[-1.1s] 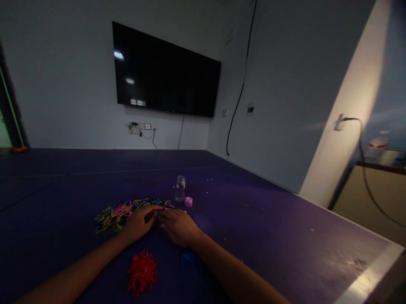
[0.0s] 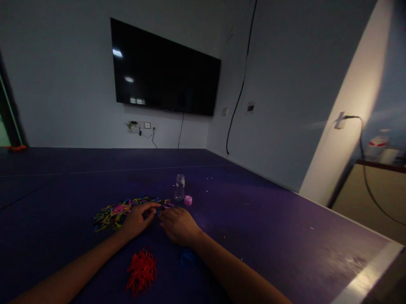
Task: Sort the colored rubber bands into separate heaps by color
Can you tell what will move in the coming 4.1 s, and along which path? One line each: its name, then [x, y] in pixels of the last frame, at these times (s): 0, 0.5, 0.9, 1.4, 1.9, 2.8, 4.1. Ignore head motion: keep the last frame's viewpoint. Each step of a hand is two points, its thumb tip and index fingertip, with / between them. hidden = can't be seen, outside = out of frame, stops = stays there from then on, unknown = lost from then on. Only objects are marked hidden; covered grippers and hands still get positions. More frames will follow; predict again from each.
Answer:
blue rubber band: [159, 212] [161, 215] [171, 218] [185, 251] [184, 253] hidden hidden
left hand: [155, 211]/[162, 207] [163, 217]/[168, 211] [158, 211]/[163, 208] [155, 214]/[161, 215] [156, 213]/[163, 213] [176, 233]/[186, 233] [140, 205]/[143, 202]
right hand: [160, 227]/[158, 220] [163, 222]/[163, 219] [173, 219]/[172, 220] [186, 253]/[187, 251] [185, 253]/[187, 252] [182, 223]/[184, 236] [182, 230]/[189, 239]

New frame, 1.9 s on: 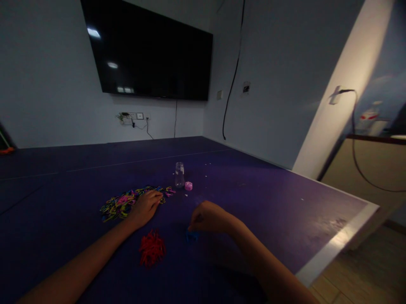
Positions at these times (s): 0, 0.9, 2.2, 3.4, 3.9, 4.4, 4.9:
left hand: [159, 200]/[166, 200] [179, 216]/[189, 214] [142, 194]/[146, 192] [156, 201]/[159, 193] stops
right hand: [190, 231]/[192, 231] [185, 207]/[187, 217] [185, 213]/[192, 220] [182, 215]/[189, 221] stops

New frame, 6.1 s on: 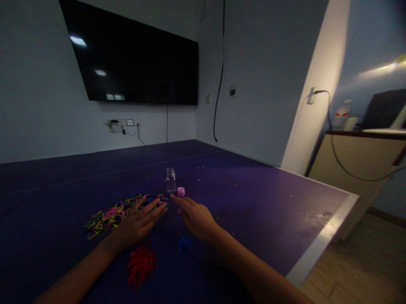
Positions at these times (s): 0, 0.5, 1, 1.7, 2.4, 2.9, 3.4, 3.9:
blue rubber band: hidden hidden hidden hidden [166, 207] [175, 216] [181, 236] [180, 241]
left hand: [153, 221]/[168, 213] [158, 230]/[173, 225] [149, 214]/[163, 204] [149, 207]/[152, 202] [162, 211]/[168, 212] [171, 222]/[179, 219] [149, 206]/[153, 199] [152, 211]/[158, 203]
right hand: [180, 212]/[170, 197] [176, 215]/[167, 203] [182, 219]/[175, 218] [188, 222]/[178, 223] [179, 212]/[171, 206] [179, 215]/[176, 216] [182, 234]/[181, 233] [182, 237]/[181, 236]

